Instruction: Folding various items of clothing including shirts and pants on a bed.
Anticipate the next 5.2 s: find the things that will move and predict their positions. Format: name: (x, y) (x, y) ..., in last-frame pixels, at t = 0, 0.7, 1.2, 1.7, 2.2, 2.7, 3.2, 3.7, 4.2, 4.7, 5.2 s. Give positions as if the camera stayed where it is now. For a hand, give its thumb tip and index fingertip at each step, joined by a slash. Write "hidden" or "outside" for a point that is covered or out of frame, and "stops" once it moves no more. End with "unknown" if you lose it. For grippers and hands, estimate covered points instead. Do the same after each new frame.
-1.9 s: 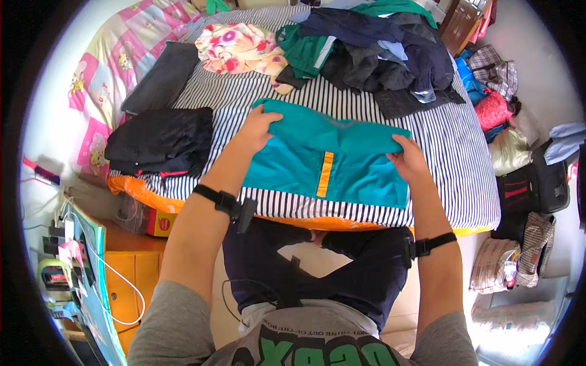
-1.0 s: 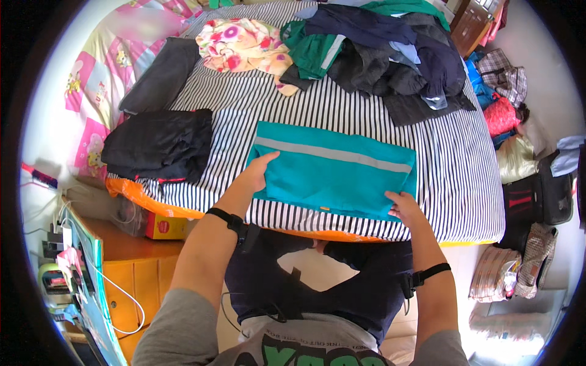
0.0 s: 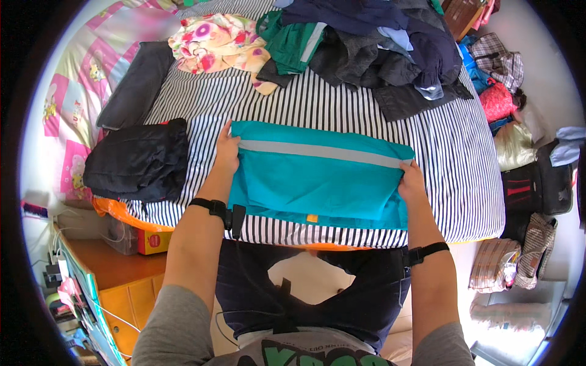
left hand: (240, 135)/(231, 121) (265, 179)/(258, 176) (257, 184)/(250, 166) (311, 175)/(310, 152) (255, 168)/(245, 149) (234, 189)/(234, 191) (227, 202)/(221, 199) (256, 198)/(261, 190) (260, 203)/(257, 195) (244, 181)/(243, 183) (242, 162)/(243, 163)
right hand: (400, 161)/(399, 155) (375, 195)/(382, 201) (369, 203)/(380, 188) (329, 175)/(332, 152) (380, 182)/(393, 165) (384, 201)/(391, 206) (401, 206)/(408, 207) (375, 209)/(376, 208) (382, 201)/(387, 206) (395, 183)/(392, 184) (399, 178)/(397, 177)

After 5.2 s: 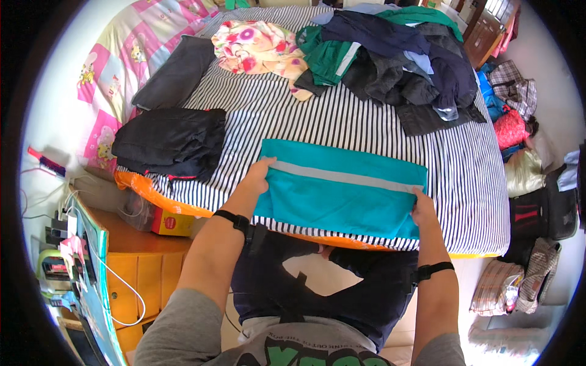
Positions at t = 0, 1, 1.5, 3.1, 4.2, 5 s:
left hand: (274, 158)/(274, 160) (276, 158)/(266, 148) (303, 206)/(314, 190) (284, 168)/(274, 151) (357, 169)/(346, 148) (339, 242)/(335, 210)
right hand: (414, 190)/(413, 190) (394, 214)/(403, 214) (374, 220)/(369, 202) (409, 204)/(427, 198) (397, 216)/(399, 212) (403, 202)/(402, 196)

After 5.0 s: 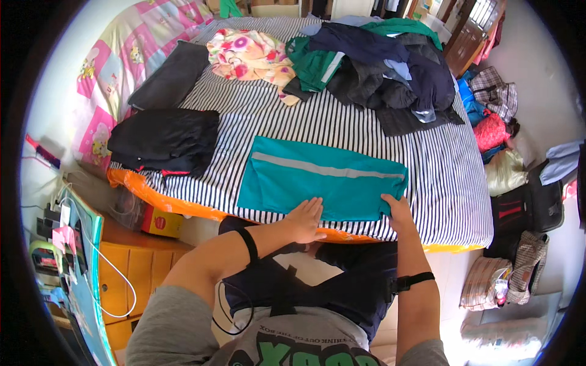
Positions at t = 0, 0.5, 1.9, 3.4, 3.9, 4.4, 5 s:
teal garment with gray stripe: (324, 179) (297, 172) (287, 179) (292, 178) (292, 174) (297, 172) (274, 144)
left hand: (325, 234)/(320, 205) (287, 186)/(291, 190) (263, 186)/(257, 180) (262, 184)/(259, 188) (258, 180)/(252, 185) (267, 193)/(263, 190) (230, 145)/(232, 145)
right hand: (384, 195)/(383, 191) (308, 164)/(313, 150) (322, 150)/(326, 141) (310, 190)/(311, 170) (313, 219)/(315, 204) (319, 194)/(321, 195) (301, 142)/(301, 140)

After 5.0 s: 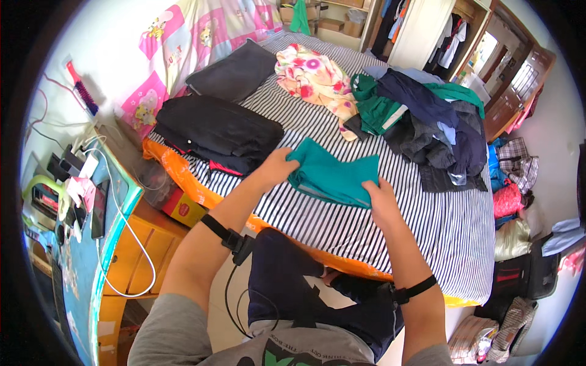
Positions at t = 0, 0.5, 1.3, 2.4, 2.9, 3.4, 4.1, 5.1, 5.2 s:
teal garment with gray stripe: (332, 174) (250, 88) (229, 124) stops
navy blue shirt: (417, 96) (417, 96) (417, 96) (417, 96) (417, 96) (399, 134) (399, 207) (375, 209) (374, 213)
dark green jacket with gray stripe: (376, 107) (376, 107) (376, 107) (382, 94) (462, 186) stops
left hand: (298, 164)/(298, 164) (211, 77)/(205, 77) (327, 187)/(326, 180) (334, 221)/(337, 191) (330, 221)/(336, 187) (332, 222)/(337, 190) (353, 227)/(357, 202) (346, 121)/(353, 127) (331, 121)/(337, 127)
right hand: (365, 181)/(362, 179) (280, 100)/(281, 101) (377, 160)/(374, 163) (387, 127)/(385, 130) (407, 184)/(414, 180) (401, 164)/(406, 157) (396, 223)/(398, 226) (431, 234)/(430, 231) (446, 215)/(447, 214)

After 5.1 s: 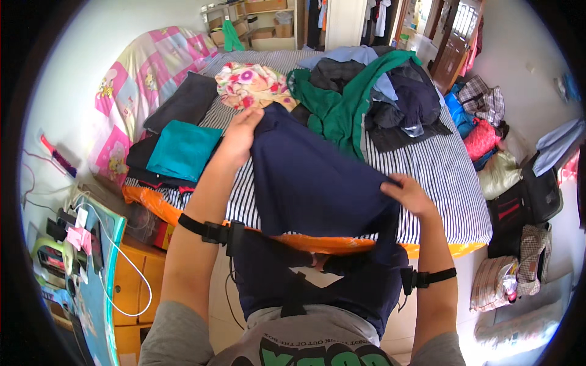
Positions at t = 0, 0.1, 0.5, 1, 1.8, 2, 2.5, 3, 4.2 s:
navy blue shirt: (319, 178) (321, 184) (314, 208) (312, 208) (307, 220) (309, 209) (342, 166) (339, 152) (334, 191)
left hand: (259, 111)/(267, 114) (251, 117)/(259, 120) (286, 214)/(285, 191) (284, 229)/(286, 202) (334, 196)/(353, 188) (320, 180)/(332, 170) (312, 139)/(311, 133) (285, 87)/(288, 72) (279, 205)/(275, 209)
right hand: (385, 185)/(385, 183) (393, 161)/(395, 161) (357, 226)/(360, 209) (363, 221)/(367, 215) (352, 197)/(352, 172) (372, 176)/(373, 177) (423, 147)/(413, 141) (424, 104)/(419, 100) (380, 218)/(383, 219)

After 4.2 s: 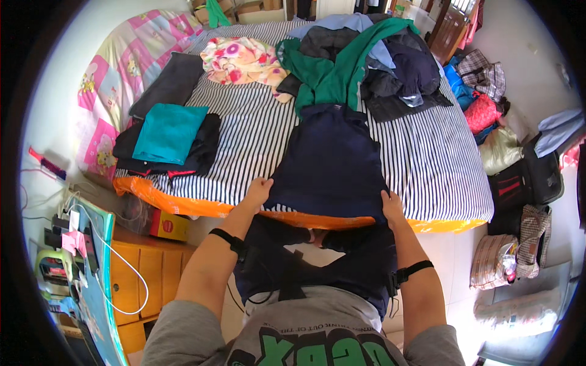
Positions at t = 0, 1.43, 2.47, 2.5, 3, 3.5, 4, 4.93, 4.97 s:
navy blue shirt: (330, 165) (328, 181) (327, 174) (327, 174) (328, 174) (330, 174) (329, 170) stops
left hand: (273, 182)/(269, 186) (274, 217)/(264, 217) (281, 156)/(276, 153) (282, 153)/(277, 149) (281, 148)/(279, 152) (289, 148)/(279, 147) (298, 132)/(299, 122) (295, 138)/(285, 136) (293, 140)/(284, 139)
right hand: (379, 192)/(382, 193) (380, 225)/(389, 210) (375, 162)/(381, 158) (375, 159)/(382, 154) (379, 157)/(383, 160) (374, 155)/(386, 151) (362, 126)/(364, 123) (373, 148)/(385, 147) (373, 150)/(385, 149)

